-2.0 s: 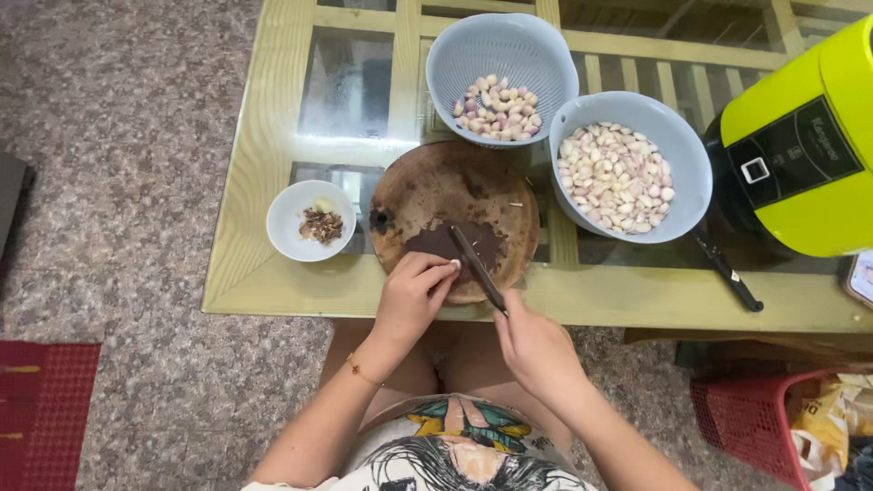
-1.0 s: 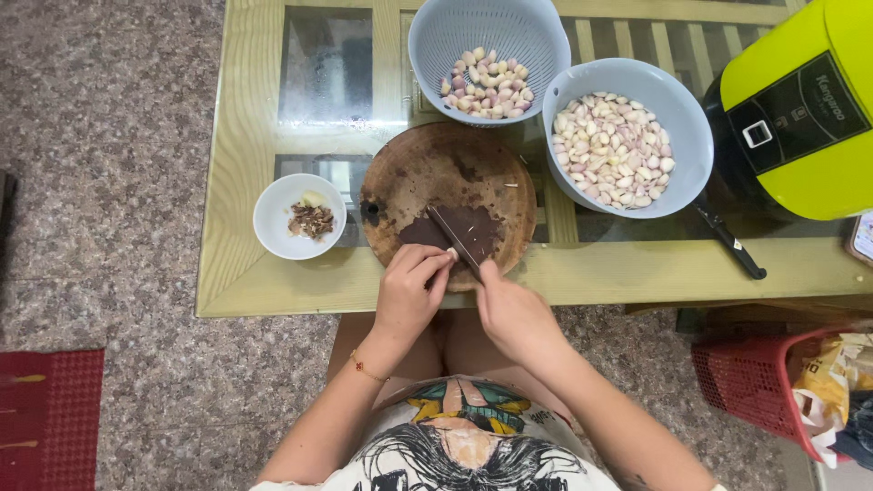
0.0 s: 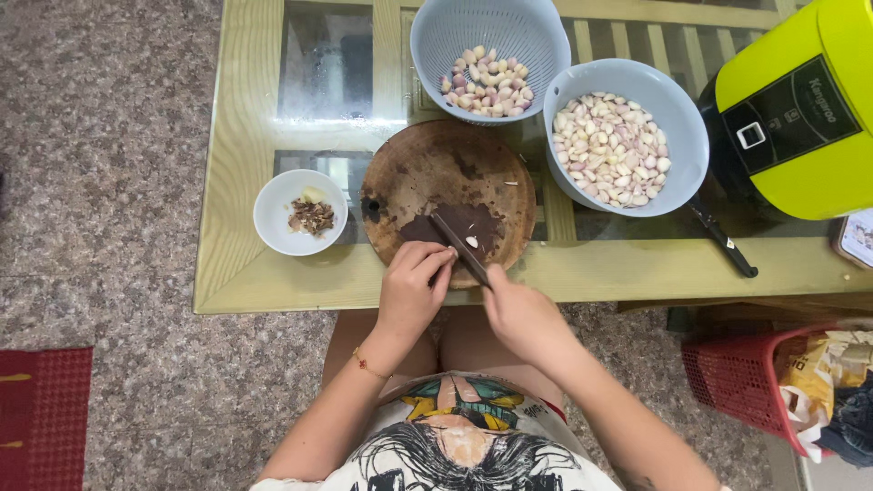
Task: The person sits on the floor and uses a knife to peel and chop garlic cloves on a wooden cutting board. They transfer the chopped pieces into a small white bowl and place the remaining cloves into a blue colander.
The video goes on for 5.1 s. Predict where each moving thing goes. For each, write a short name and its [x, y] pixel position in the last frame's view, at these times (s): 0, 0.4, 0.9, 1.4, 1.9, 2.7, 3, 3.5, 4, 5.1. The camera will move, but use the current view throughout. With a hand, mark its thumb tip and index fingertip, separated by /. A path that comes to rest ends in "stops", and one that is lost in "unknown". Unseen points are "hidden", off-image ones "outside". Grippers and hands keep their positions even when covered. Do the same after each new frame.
small cleaver with brown wooden handle: [467, 256] [474, 262] [468, 248] [542, 243] [563, 258] [594, 257] [597, 258] [602, 256] [603, 252] [484, 264]
peeled garlic clove: [452, 251] [456, 253] [457, 249] [489, 254] hidden hidden hidden hidden hidden hidden
left hand: [449, 257]/[454, 256] [453, 256]/[457, 253] [454, 255]/[457, 254] [465, 264]/[483, 242] [466, 244]/[469, 241] [643, 153]/[637, 142] [493, 110]/[484, 117] [502, 87]/[514, 90] [504, 87]/[511, 95] [444, 245]/[450, 244]
right hand: [483, 298]/[488, 297] [496, 301]/[501, 301] [487, 288]/[490, 283] [554, 271]/[550, 234] [570, 287]/[565, 265] [587, 281]/[587, 278] [591, 281]/[585, 264] [593, 278]/[587, 265] [594, 275]/[589, 264] [502, 296]/[511, 299]

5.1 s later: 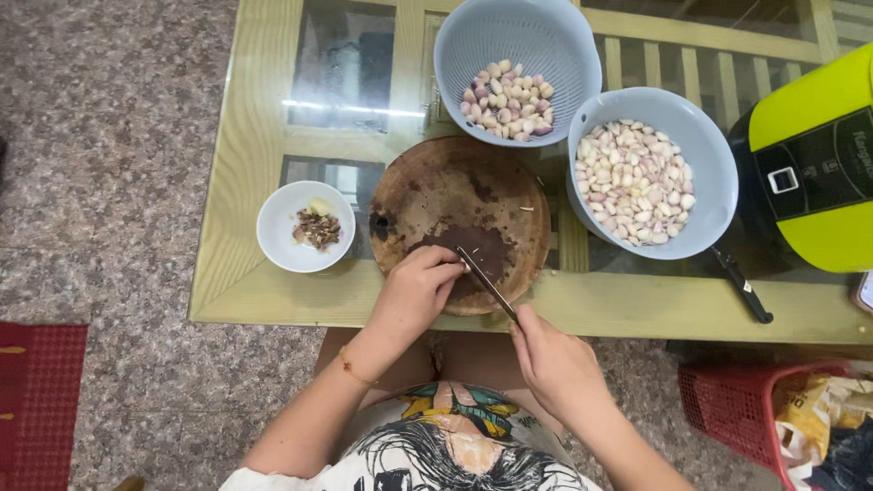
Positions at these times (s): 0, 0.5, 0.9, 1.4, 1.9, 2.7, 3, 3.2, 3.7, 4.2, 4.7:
small cleaver with brown wooden handle: [495, 293] [485, 282] [483, 281] [467, 259] [479, 273] [497, 269] [486, 277] [485, 276] [479, 255] [558, 269] [583, 293]
left hand: [455, 272]/[462, 270] [452, 269]/[458, 271] [459, 269]/[456, 272] [459, 269]/[461, 270] [458, 266]/[460, 269] [459, 265]/[471, 260] [458, 265]/[463, 266] [458, 265]/[463, 268] [461, 266]/[464, 267] [476, 262]/[499, 265] [466, 258]/[466, 253]
right hand: [511, 330]/[521, 332] [505, 317]/[515, 320] [505, 316]/[513, 318] [490, 297]/[488, 297] [507, 316]/[507, 313] [520, 308]/[519, 310] [511, 317]/[512, 316] [513, 316]/[514, 316] [500, 290]/[497, 292] [571, 301]/[570, 304] [590, 314]/[576, 315]

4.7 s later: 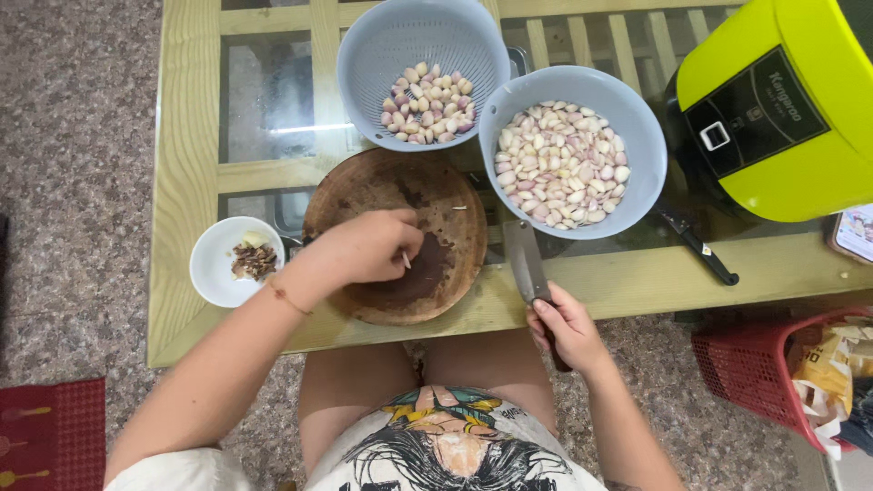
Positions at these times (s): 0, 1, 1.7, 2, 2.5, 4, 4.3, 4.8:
small cleaver with brown wooden handle: [532, 281] [531, 284] [535, 283] [535, 281] [449, 289] [427, 292] [407, 274] [418, 288]
peeled garlic clove: hidden hidden hidden [437, 138] [402, 279] stops
left hand: [400, 266]/[397, 261] [429, 141]/[419, 130] [428, 132]/[425, 122] [443, 146]/[455, 128] [405, 285]/[403, 279] [396, 281]/[394, 284] stops
right hand: [541, 302]/[528, 304] [539, 305]/[527, 310] [542, 302]/[529, 302] [540, 302]/[527, 302] [467, 326]/[468, 318] [453, 329]/[464, 330] [432, 314]/[440, 312] [448, 332]/[455, 330]

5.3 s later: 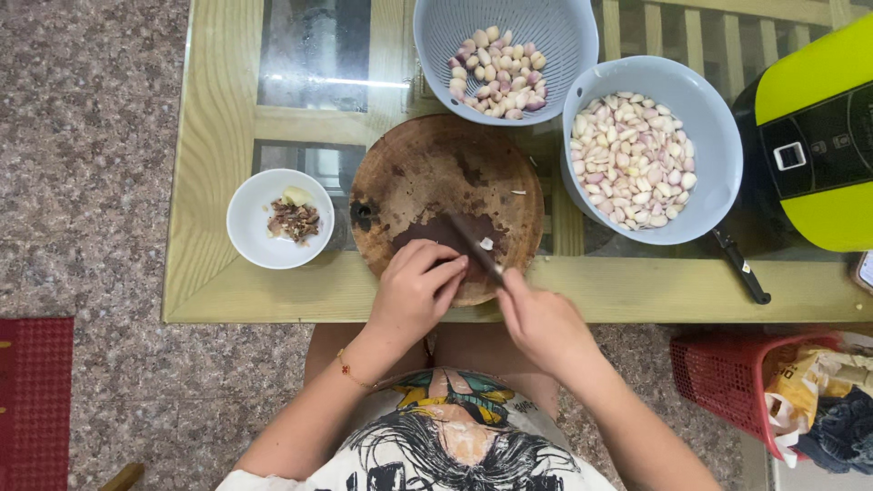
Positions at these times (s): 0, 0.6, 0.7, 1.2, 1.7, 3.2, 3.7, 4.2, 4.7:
small cleaver with brown wooden handle: [482, 256] [477, 267] [476, 268] [474, 248] [512, 252] [484, 275] [526, 252] [650, 190] [698, 239]
peeled garlic clove: [462, 263] [465, 263] [463, 264] [464, 267] [467, 258] [473, 257] [528, 227] [656, 160] hidden
left hand: [461, 266]/[465, 266] [458, 264]/[461, 270] [457, 265]/[461, 271] [460, 269]/[461, 274] [452, 235]/[454, 228] [469, 268]/[471, 243] [516, 232]/[521, 208] [625, 164]/[642, 138] [675, 211]/[677, 139]
right hand: [497, 300]/[501, 297] [504, 315]/[509, 315] [506, 317]/[511, 315] [493, 291]/[492, 296] [536, 289]/[546, 261] [496, 305]/[498, 303] [536, 286]/[539, 283] [646, 231]/[667, 224] [707, 259]/[695, 258]

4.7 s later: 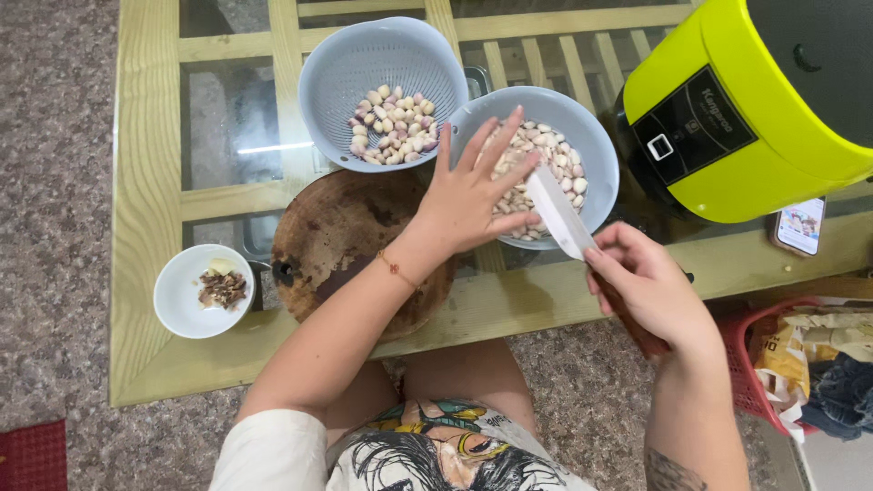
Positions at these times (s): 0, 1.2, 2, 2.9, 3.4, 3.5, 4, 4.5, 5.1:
small cleaver with brown wooden handle: [576, 239] [427, 278] [533, 304] [498, 312] [490, 317] [490, 318] [494, 321] [491, 321] [410, 281]
peeled garlic clove: hidden hidden hidden hidden hidden hidden hidden [421, 128] [391, 337]
left hand: [543, 218]/[537, 155] [387, 265]/[392, 253] [395, 139]/[391, 117] [374, 149]/[392, 143] [398, 150]/[387, 130] [398, 150]/[391, 148] [416, 112]/[423, 116] [415, 141]/[432, 119] [387, 347]/[383, 340]
right hand: [586, 256]/[579, 256] [452, 304]/[444, 288] [558, 346]/[550, 322] [524, 350]/[515, 326] [519, 354]/[510, 333] [519, 354]/[510, 334] [520, 354]/[511, 334] [514, 354]/[507, 338] [399, 334]/[403, 323]

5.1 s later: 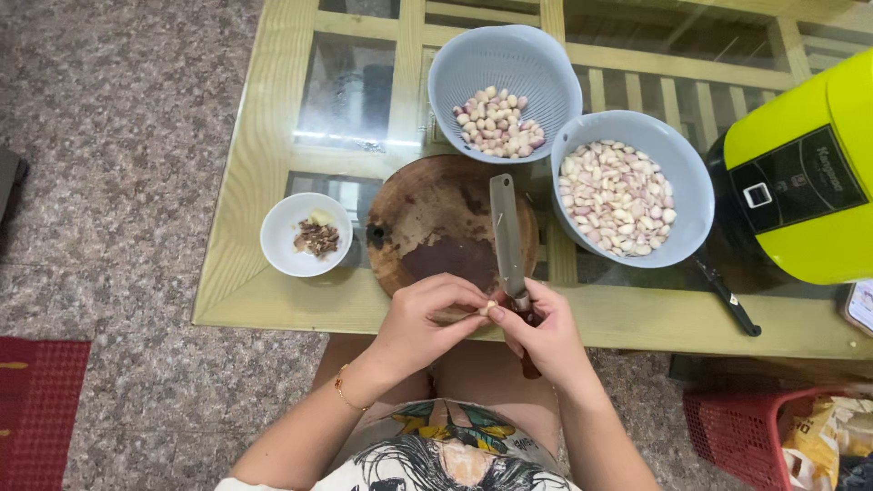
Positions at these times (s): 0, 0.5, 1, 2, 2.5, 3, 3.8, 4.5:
small cleaver with brown wooden handle: [510, 262] [488, 250] [505, 260] [492, 292] [498, 261] [496, 283] [486, 271] [478, 283]
peeled garlic clove: [487, 308] [455, 282] [462, 281] [473, 278] [482, 272] [479, 272] [442, 260] [452, 266]
left hand: [486, 314]/[487, 306] [447, 282]/[458, 279] [471, 283]/[472, 281] [470, 279]/[472, 281] [473, 277]/[480, 279] [474, 278]/[478, 280] [438, 276]/[440, 257] [444, 274]/[443, 273]
right hand: [490, 309]/[493, 300] [477, 287]/[485, 285] [521, 302]/[513, 297] [512, 332]/[526, 335] [507, 291]/[512, 301] [516, 320]/[519, 322] [503, 308]/[508, 315] [498, 318]/[505, 322]

